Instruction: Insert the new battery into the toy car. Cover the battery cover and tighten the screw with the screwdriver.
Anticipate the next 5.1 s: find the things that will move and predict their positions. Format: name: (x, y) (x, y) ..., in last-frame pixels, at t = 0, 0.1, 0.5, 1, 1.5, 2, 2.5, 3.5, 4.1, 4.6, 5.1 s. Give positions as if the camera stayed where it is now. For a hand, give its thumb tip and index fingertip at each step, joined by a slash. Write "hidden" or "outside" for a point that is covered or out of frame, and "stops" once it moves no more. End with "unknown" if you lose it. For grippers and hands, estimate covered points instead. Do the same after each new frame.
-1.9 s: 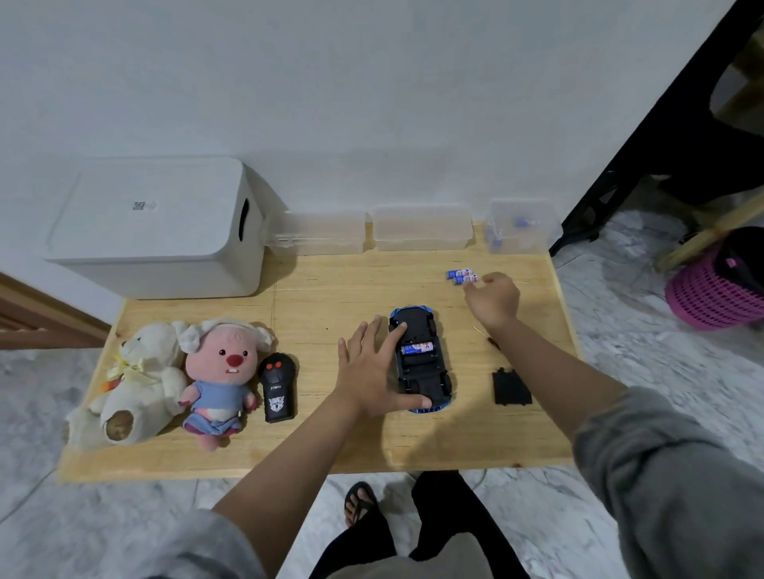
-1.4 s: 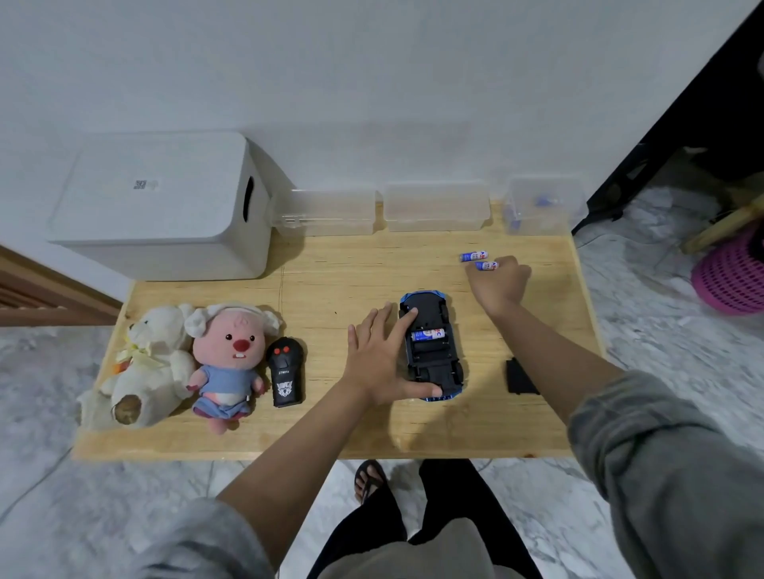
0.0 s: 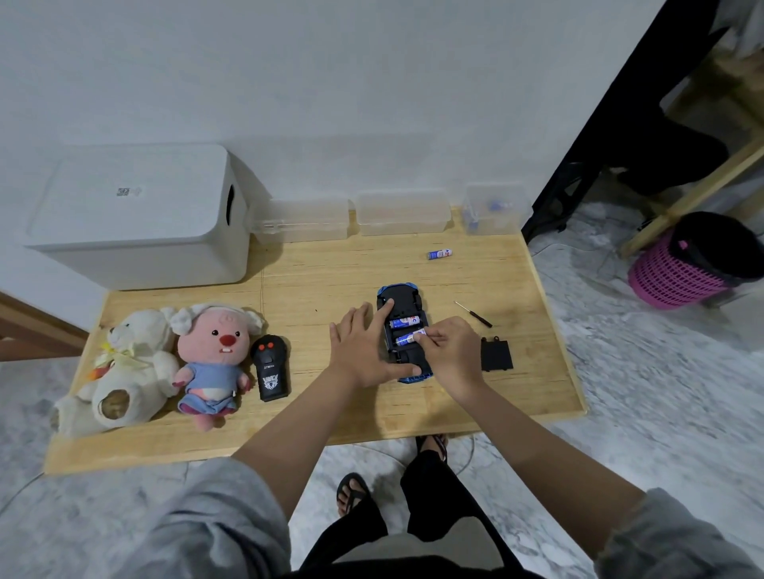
blue AA battery: (439, 253) (439, 253) (439, 253) (439, 253) (436, 261) (436, 298) (412, 330) (401, 331) (405, 332) stops
black battery cover: (495, 355) (495, 355) (495, 355) (495, 355) (495, 355) (495, 355) (495, 355) (495, 355) (495, 355) (494, 355) (469, 334)
right hand: (417, 332)/(423, 333) (420, 334)/(422, 334) (416, 339)/(421, 352) (442, 283)/(439, 288) (437, 265)/(427, 257) (432, 301)/(438, 297) (421, 334)/(402, 314) (405, 330)/(404, 334) (419, 325)/(416, 327) (481, 357)/(507, 358) (476, 330)/(481, 326)

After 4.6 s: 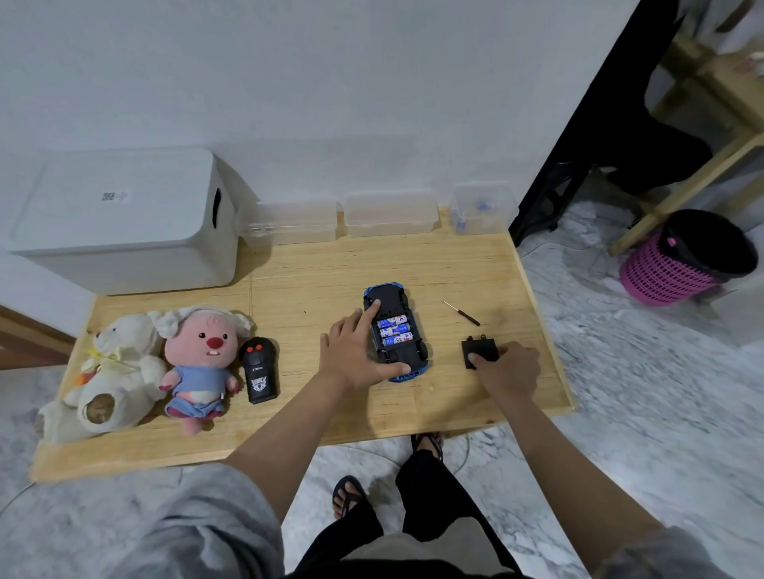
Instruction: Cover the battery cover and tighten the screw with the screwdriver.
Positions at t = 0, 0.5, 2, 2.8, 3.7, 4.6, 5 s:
black battery cover: (480, 352) (454, 331) (395, 322) (396, 323) stops
left hand: (408, 367)/(376, 299) (408, 367)/(376, 299) (410, 369)/(377, 299) (411, 365)/(370, 302) (409, 364)/(375, 311) (406, 360)/(380, 312) (411, 363)/(384, 318)
right hand: (469, 355)/(495, 355) (463, 329)/(468, 324) (407, 322)/(406, 308) (412, 324)/(409, 309) stops

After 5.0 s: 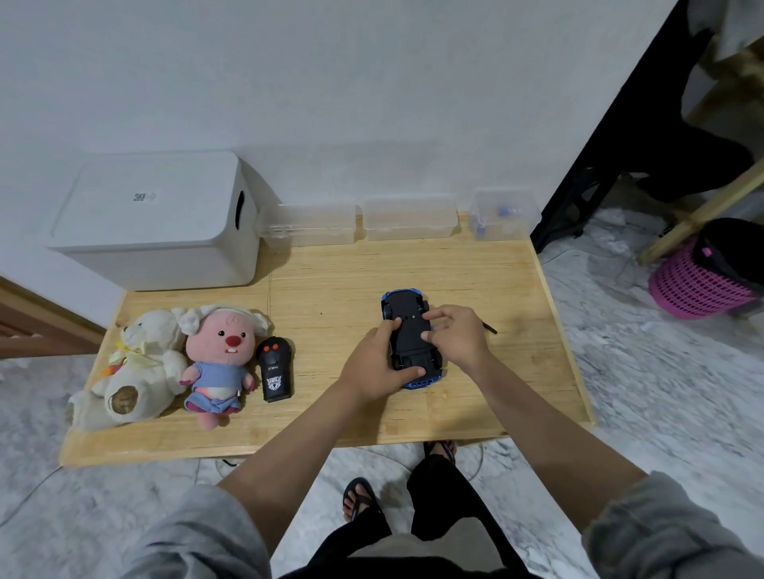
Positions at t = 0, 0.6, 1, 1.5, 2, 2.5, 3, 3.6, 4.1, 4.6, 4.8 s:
blue and black toy car: (411, 338) (417, 307) (422, 291) (418, 297) (415, 295) (421, 260) (419, 255) (414, 252) (415, 243) (421, 241) (420, 239)
black battery cover: (412, 334) (417, 304) (421, 286) (419, 293) (416, 292) (423, 257) (420, 250) (415, 248) (417, 238) (422, 237) (422, 235)
small black screwdriver: (487, 326) (482, 323) (480, 321) (477, 319) (480, 300) (460, 229) (448, 223) (444, 216) (439, 200) (443, 191) (441, 189)
left hand: (425, 369)/(398, 322) (422, 323)/(404, 270) (414, 290)/(415, 255) (410, 300)/(410, 264) (405, 299)/(406, 270) (410, 266)/(411, 233) (407, 261)/(406, 228) (403, 258)/(404, 223) (404, 248)/(402, 213) (409, 247)/(410, 210) (408, 245)/(409, 207)
right hand: (423, 335)/(423, 318) (435, 304)/(433, 283) (437, 288)/(436, 267) (474, 328)/(478, 315) (470, 295)/(465, 293) (459, 236)/(456, 228) (449, 226)/(444, 221) (434, 221)/(428, 219) (445, 197)/(439, 172) (432, 186)/(441, 178) (438, 189)/(433, 178)

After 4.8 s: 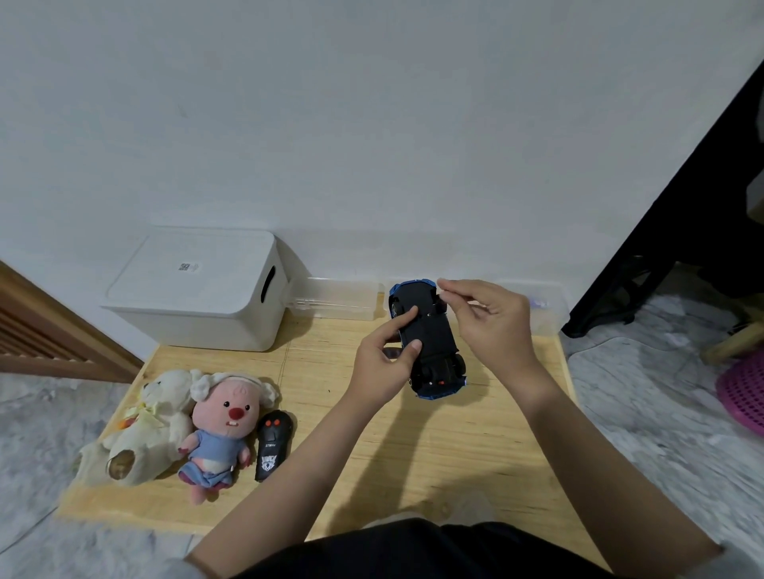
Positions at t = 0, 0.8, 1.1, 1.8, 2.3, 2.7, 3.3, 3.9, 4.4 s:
blue and black toy car: (427, 338) (428, 328) (427, 326) (433, 328) (435, 325) (431, 321) stops
black battery cover: (430, 334) (431, 323) (429, 321) (435, 323) (438, 320) (434, 316) stops
small black screwdriver: (445, 300) (445, 289) (444, 289) (448, 284) (450, 276) (444, 276) (447, 274) stops
left hand: (415, 342)/(418, 307) (416, 331)/(415, 298) (415, 329)/(413, 295) (422, 330)/(419, 295) (425, 328)/(422, 293) (422, 323)/(418, 288) stops
right hand: (445, 296)/(441, 285) (450, 287)/(446, 274) (444, 282)/(455, 284) (440, 273)/(448, 263) (446, 272)/(458, 268) (450, 271)/(446, 258) (443, 266)/(449, 259) (447, 261)/(453, 248) (445, 264)/(462, 261)

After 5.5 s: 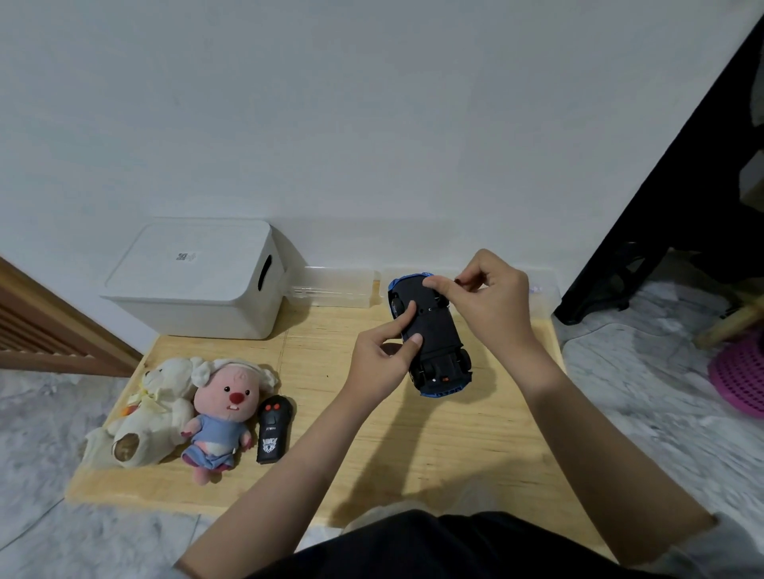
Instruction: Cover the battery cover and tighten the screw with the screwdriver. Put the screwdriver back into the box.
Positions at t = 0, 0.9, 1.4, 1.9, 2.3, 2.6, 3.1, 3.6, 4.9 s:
blue and black toy car: (430, 334) (422, 384) (417, 392) (423, 398) (428, 399) (428, 398) (428, 396) (424, 392) (391, 371)
black battery cover: (432, 330) (424, 384) (421, 394) (429, 400) (434, 399) (433, 399) hidden hidden hidden
small black screwdriver: (444, 290) (449, 377) (462, 383) (451, 385) (482, 396) (493, 394) (493, 398) (493, 398) (412, 316)
left hand: (417, 337)/(416, 304) (411, 374)/(418, 360) (407, 383)/(408, 357) (424, 379)/(402, 365) (420, 379)/(411, 365) (420, 379)/(411, 364) (427, 383)/(419, 400) (422, 396)/(418, 372) (325, 298)/(319, 275)
right hand: (427, 277)/(464, 289) (452, 384)/(454, 386) (459, 393)/(452, 392) (448, 394)/(441, 395) (479, 405)/(479, 406) (488, 401)/(495, 404) (418, 413)/(432, 394) (438, 407)/(438, 378) (416, 327)/(415, 323)

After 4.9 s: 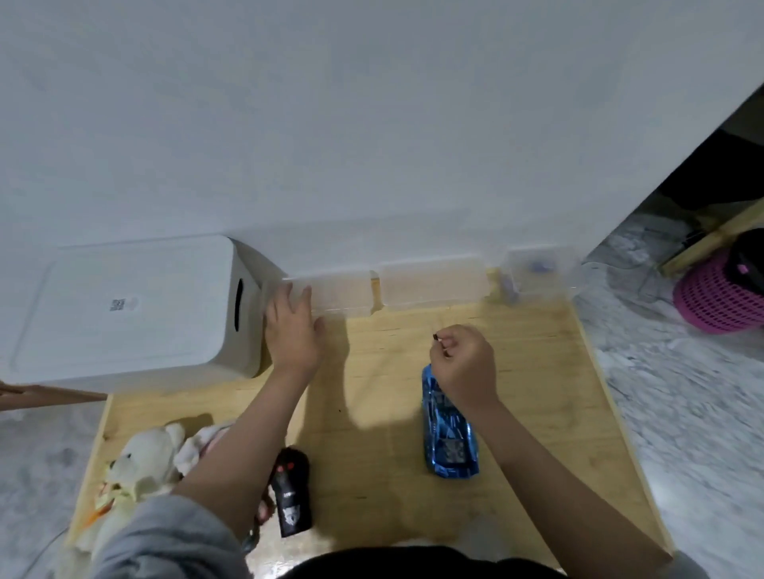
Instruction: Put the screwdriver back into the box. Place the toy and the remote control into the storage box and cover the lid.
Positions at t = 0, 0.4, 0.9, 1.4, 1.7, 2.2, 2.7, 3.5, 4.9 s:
small black screwdriver: (437, 338) (349, 316) (343, 288) (333, 297) (327, 304) hidden hidden hidden hidden
white storage box lid: (124, 306) (124, 306) (124, 306) (124, 306) (124, 306) (124, 306) (124, 306) (133, 306) (600, 518)
left hand: (318, 318)/(305, 290) (302, 312)/(302, 283) (319, 306)/(298, 273) (309, 318)/(297, 265) (312, 317)/(298, 268) (304, 311)/(302, 313) (295, 328)/(299, 302) (91, 336)/(13, 343) outside/(519, 532)
right hand: (438, 343)/(436, 339) (354, 318)/(355, 314) (351, 292)/(352, 289) (351, 303)/(343, 300) (346, 306)/(338, 301) (363, 324)/(348, 311) (346, 305)/(338, 294) (188, 330)/(207, 311) (640, 556)/(672, 503)

